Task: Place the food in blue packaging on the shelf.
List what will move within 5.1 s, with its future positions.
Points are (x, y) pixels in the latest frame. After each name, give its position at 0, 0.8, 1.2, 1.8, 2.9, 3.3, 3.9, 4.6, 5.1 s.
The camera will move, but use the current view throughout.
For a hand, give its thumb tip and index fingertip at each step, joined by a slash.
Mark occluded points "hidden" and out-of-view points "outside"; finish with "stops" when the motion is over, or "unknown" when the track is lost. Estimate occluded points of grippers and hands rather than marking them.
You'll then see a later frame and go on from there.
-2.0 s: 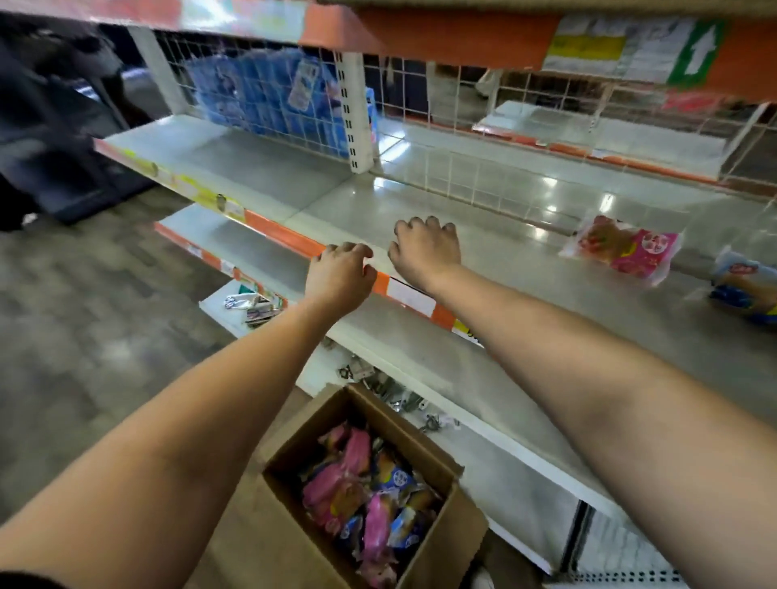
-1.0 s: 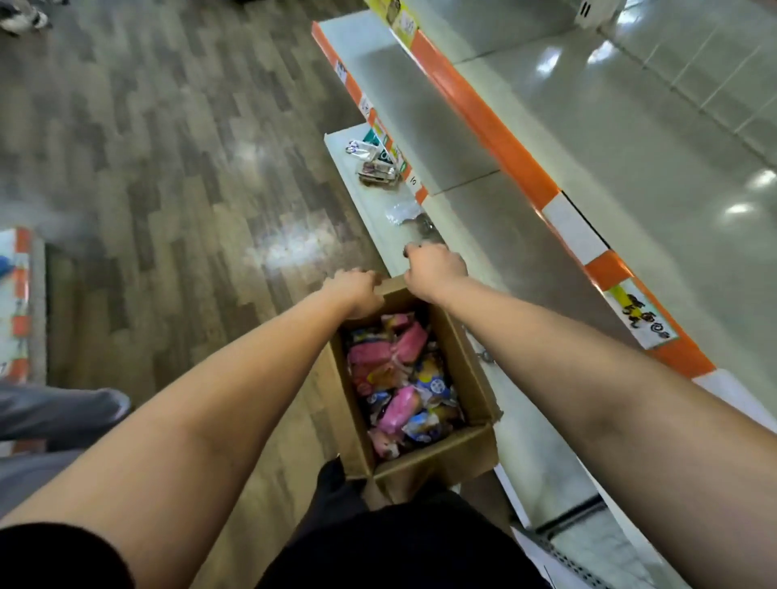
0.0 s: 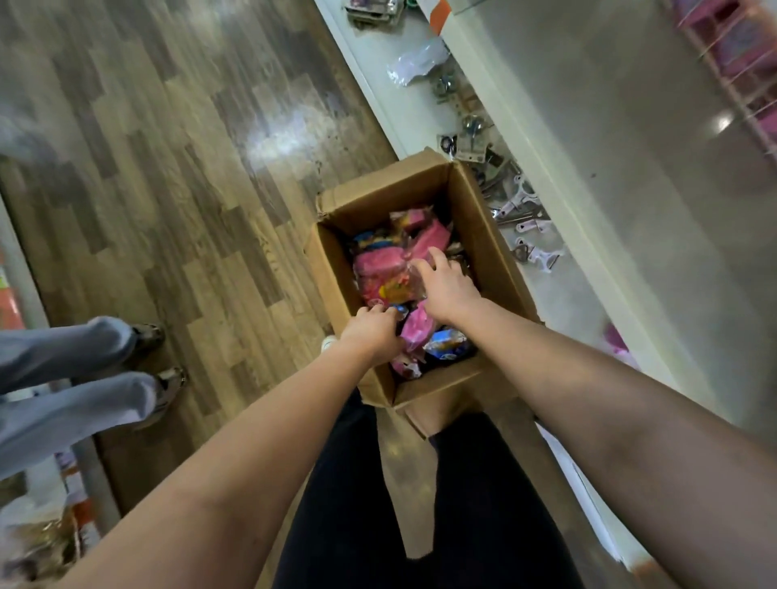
blue bread packet: (455, 285) (455, 285) (455, 285) (453, 281) (455, 252) (464, 248) (460, 223) outside hidden
blue bread packet: (448, 344) (448, 344) (448, 344) (448, 344) (448, 344) (467, 343) (433, 311) (401, 0) outside
left hand: (403, 336)/(393, 305) (415, 294)/(402, 251) (428, 299)/(431, 266) (420, 294)/(431, 262) (436, 351)/(440, 322) (459, 348)/(465, 325) (432, 322)/(427, 287) (397, 60)/outside outside
right hand: (433, 301)/(414, 258) (428, 278)/(427, 242) (445, 310)/(454, 270) (440, 293)/(449, 261) (457, 278)/(467, 231) (467, 275)/(475, 225) (461, 251)/(476, 191) outside unknown

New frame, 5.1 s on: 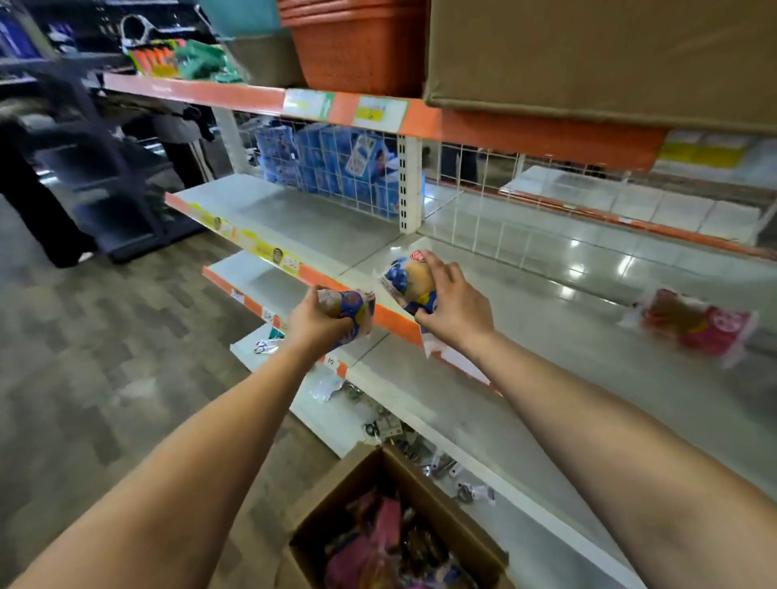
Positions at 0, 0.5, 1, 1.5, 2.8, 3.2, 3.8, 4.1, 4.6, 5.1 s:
blue bread packet: (414, 284) (598, 319) (698, 384) (696, 395) outside outside outside outside outside outside
blue bread packet: (345, 310) (494, 308) (595, 368) (603, 372) (588, 363) stops
left hand: (347, 323)/(332, 301) (494, 313)/(474, 293) (591, 358)/(554, 342) (586, 353)/(575, 330) (746, 469)/outside (751, 444)/(774, 386) outside (749, 403)/(749, 336) (745, 406)/(731, 359) (726, 397)/(727, 352)
right hand: (415, 310)/(424, 249) (588, 340)/(618, 283) (692, 410)/(737, 352) (671, 415)/(718, 371) outside outside outside outside outside outside

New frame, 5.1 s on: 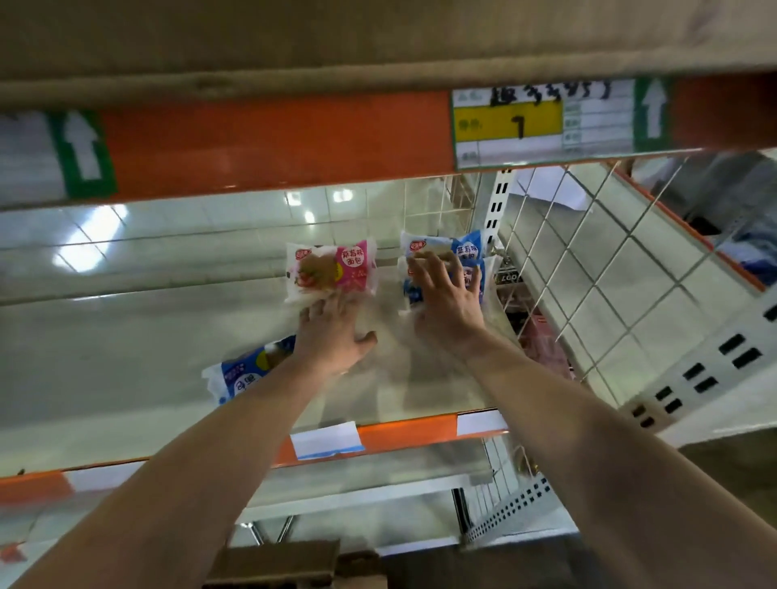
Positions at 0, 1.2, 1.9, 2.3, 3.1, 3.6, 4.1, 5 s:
blue bread packet: (255, 368) (252, 387) (268, 373) (362, 326) (453, 320) (455, 321) (460, 326) (463, 321)
left hand: (375, 331)/(361, 288) (251, 424)/(209, 365) (263, 408)/(232, 347) (320, 386)/(297, 327) (415, 376)/(403, 333) (407, 367)/(394, 324) (349, 366)/(332, 321) (392, 370)/(378, 320)
right hand: (413, 313)/(410, 251) (265, 412)/(250, 342) (284, 395)/(263, 326) (377, 349)/(357, 289) (447, 335)/(441, 280) (437, 338)/(442, 276) (353, 345)/(340, 287) (418, 332)/(418, 295)

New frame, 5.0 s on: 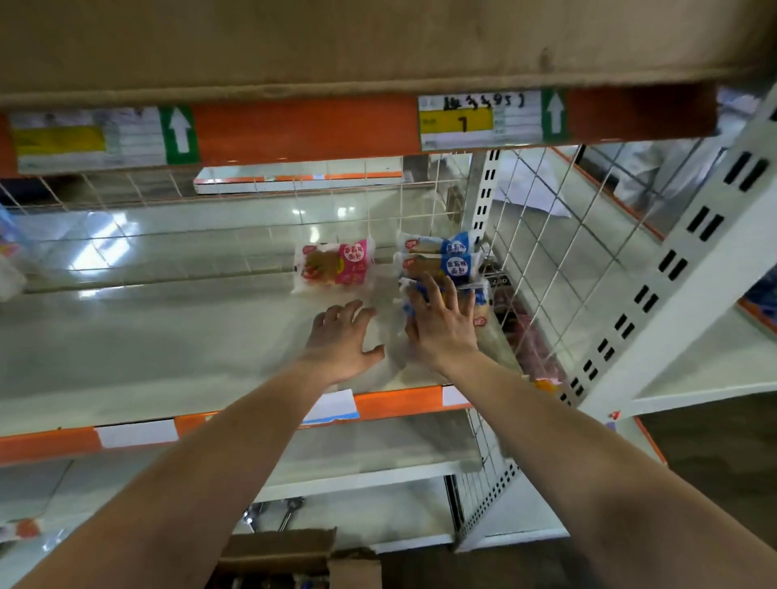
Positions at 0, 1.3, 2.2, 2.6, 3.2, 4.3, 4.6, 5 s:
blue bread packet: (447, 302) (336, 273) (318, 327) (309, 344) (365, 330) (449, 293) (449, 290) (455, 289)
left hand: (385, 346)/(374, 304) (332, 312)/(303, 273) (296, 339)/(293, 267) (300, 360)/(302, 309) (328, 365)/(304, 296) (401, 322)/(383, 281) (434, 315)/(410, 273) (432, 318)/(409, 263)
right hand: (408, 313)/(409, 282) (365, 300)/(394, 257) (317, 346)/(327, 255) (314, 367)/(305, 282) (370, 355)/(363, 307) (447, 311)/(442, 261) (449, 310)/(460, 259) (461, 304)/(470, 258)

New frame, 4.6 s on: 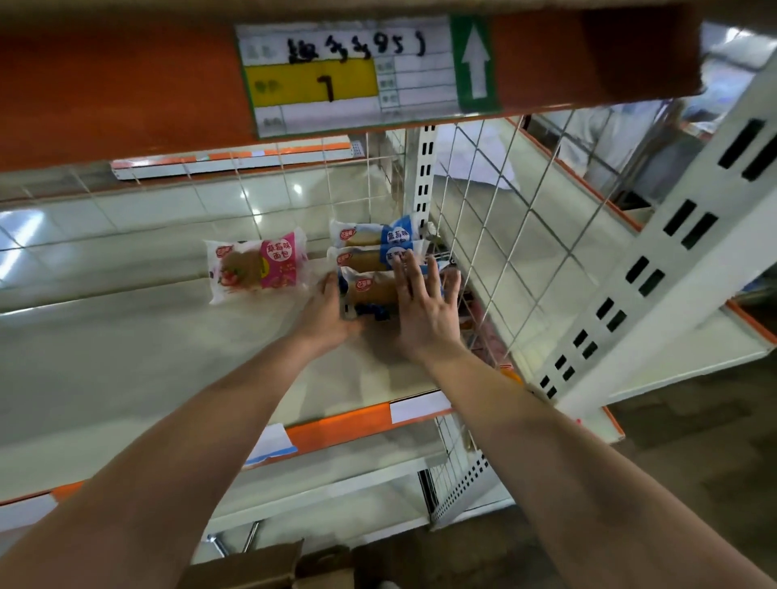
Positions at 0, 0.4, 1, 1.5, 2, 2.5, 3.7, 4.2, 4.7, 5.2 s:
blue bread packet: (388, 293) (396, 291) (409, 293) stops
left hand: (377, 319)/(348, 270) (376, 322)/(345, 259) (194, 372)/(138, 310) outside outside outside outside outside outside outside
right hand: (394, 310)/(401, 252) (407, 302)/(412, 250) (224, 350)/(202, 276) outside outside outside outside outside outside outside

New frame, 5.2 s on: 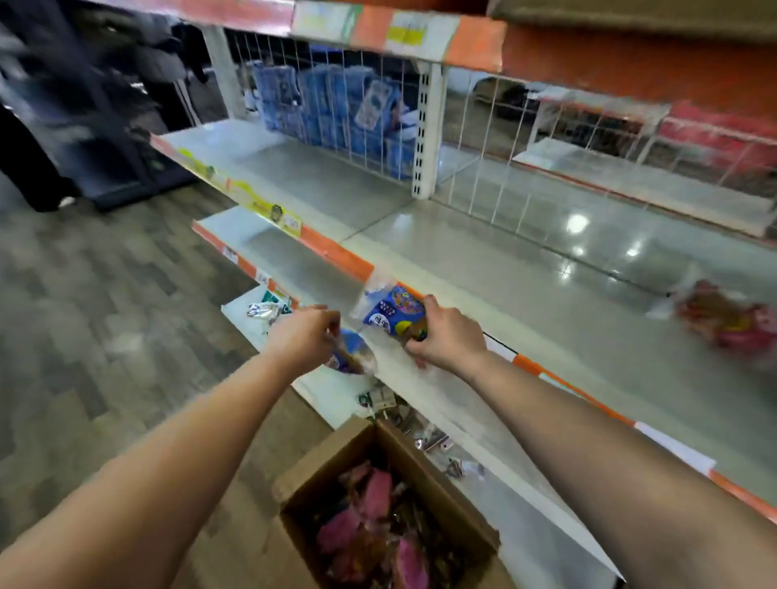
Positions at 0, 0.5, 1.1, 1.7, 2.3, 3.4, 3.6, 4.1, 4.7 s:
blue bread packet: (396, 311) (564, 265) (738, 383) (758, 400) (746, 407) outside outside outside outside
blue bread packet: (350, 351) (452, 284) (629, 342) (616, 332) stops
left hand: (328, 331)/(335, 334) (451, 257)/(449, 253) (634, 365)/(630, 354) (667, 374)/(650, 357) (714, 406)/(708, 368) (758, 389)/(748, 359) (762, 414)/(764, 392) outside/(763, 364) outside
right hand: (408, 340)/(421, 302) (558, 289)/(589, 263) (714, 392)/(764, 358) (709, 415)/(736, 377) (727, 431)/outside outside (755, 460)/(755, 376) outside outside

